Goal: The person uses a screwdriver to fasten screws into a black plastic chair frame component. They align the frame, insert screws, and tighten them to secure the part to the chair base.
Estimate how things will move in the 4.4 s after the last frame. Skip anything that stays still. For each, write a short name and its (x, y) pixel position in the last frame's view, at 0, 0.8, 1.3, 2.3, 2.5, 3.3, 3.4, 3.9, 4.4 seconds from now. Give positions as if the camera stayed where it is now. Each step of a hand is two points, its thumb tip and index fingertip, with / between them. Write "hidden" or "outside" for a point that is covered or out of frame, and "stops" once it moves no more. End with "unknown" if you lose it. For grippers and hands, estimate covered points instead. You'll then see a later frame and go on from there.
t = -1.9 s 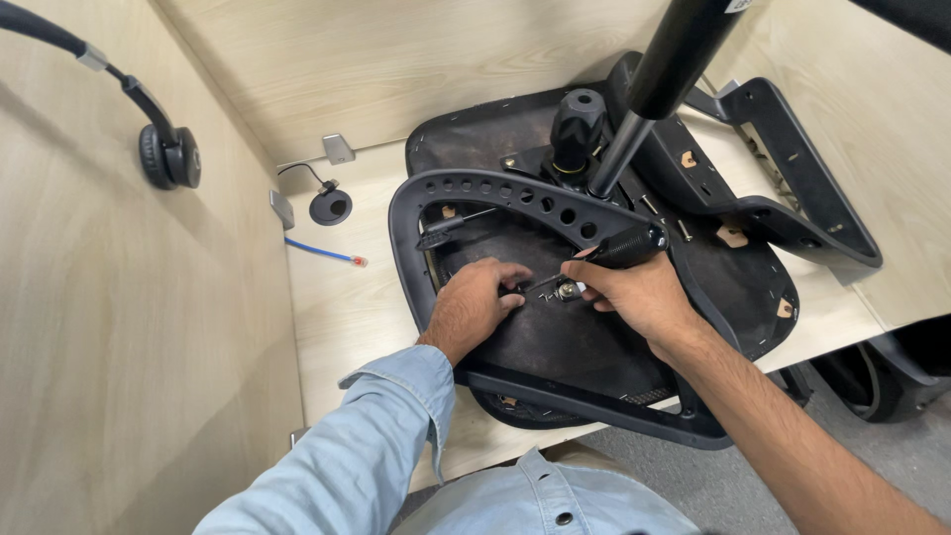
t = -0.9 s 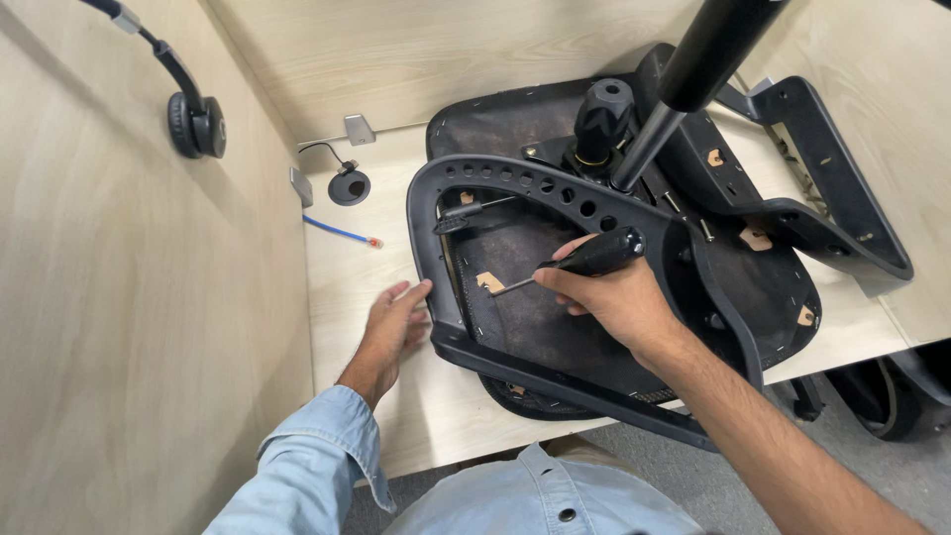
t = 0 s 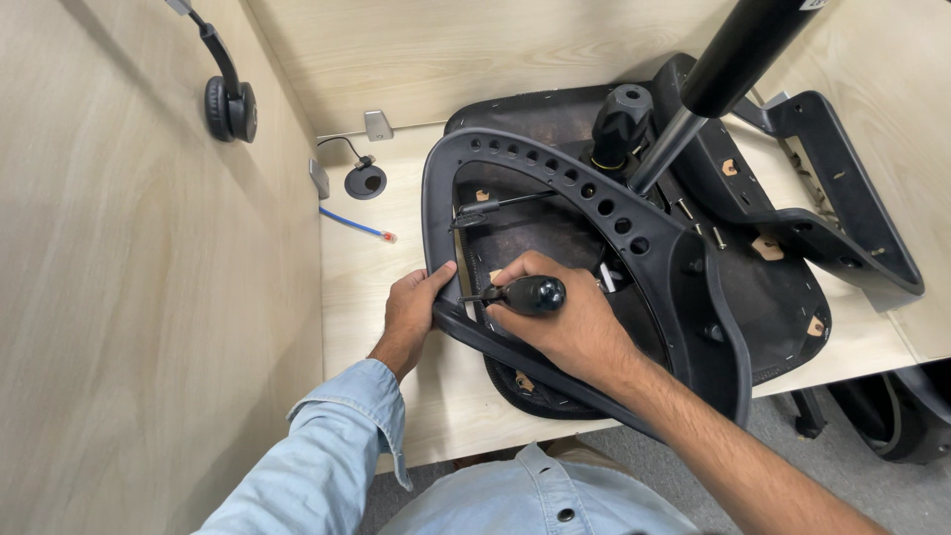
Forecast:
black-handled screwdriver: (523, 294) (475, 298) (467, 315) (491, 290) (491, 273) (489, 284) (484, 282) (498, 287) (496, 275)
right hand: (489, 315)/(497, 287) (458, 308)/(472, 303) (450, 327)/(448, 314) (462, 314)/(455, 300) (465, 303)/(469, 283) (458, 312)/(473, 307) (451, 309)/(459, 296) (464, 313)/(454, 303) (457, 309)/(471, 278)

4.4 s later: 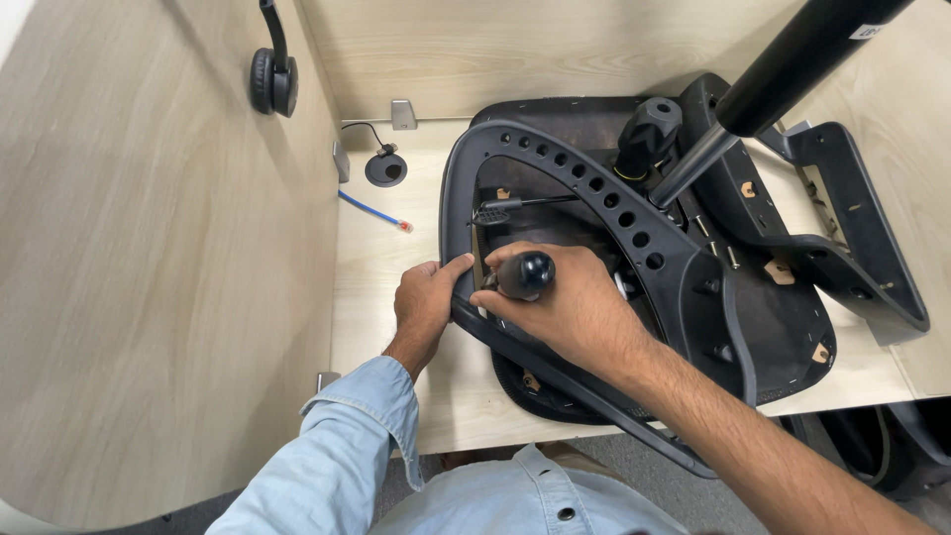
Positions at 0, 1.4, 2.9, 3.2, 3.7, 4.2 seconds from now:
right hand: (478, 305)/(493, 276) (495, 302)/(529, 297) (491, 312)/(494, 297) (490, 307)/(486, 288) (485, 304)/(505, 301) (484, 308)/(486, 287)

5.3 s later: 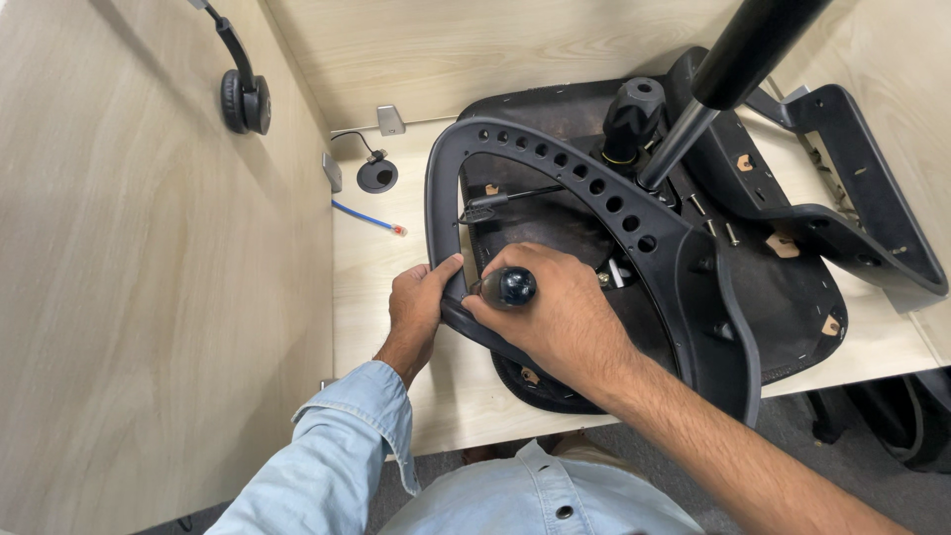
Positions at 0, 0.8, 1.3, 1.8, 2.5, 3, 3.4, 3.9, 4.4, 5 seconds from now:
black-handled screwdriver: (507, 288) (513, 274) (519, 274) (516, 285) (506, 294) (503, 282) (510, 286) (512, 284) (508, 281) (516, 271)

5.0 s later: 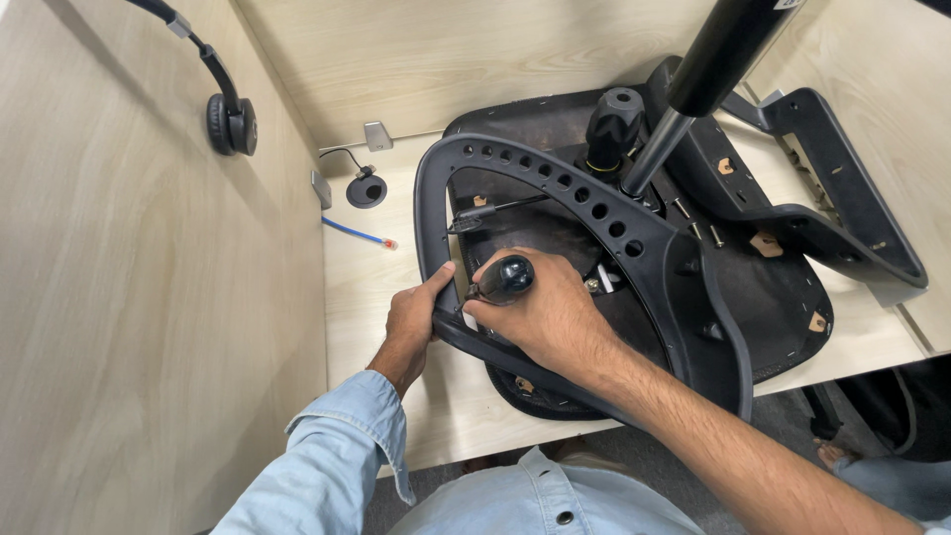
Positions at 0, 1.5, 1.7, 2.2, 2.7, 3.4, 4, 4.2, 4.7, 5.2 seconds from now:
black-handled screwdriver: (502, 279) (517, 281) (519, 277) (480, 270) (527, 238) (525, 291) (516, 287) (507, 287) (491, 301) (506, 282)
right hand: (471, 312)/(485, 292) (481, 315)/(500, 300) (478, 308)/(488, 291) (475, 283)/(480, 285) (479, 261)/(489, 277) (477, 310)/(476, 307) (469, 309)/(486, 290) (463, 313)/(494, 299) (450, 325)/(477, 305) (471, 318)/(491, 310)

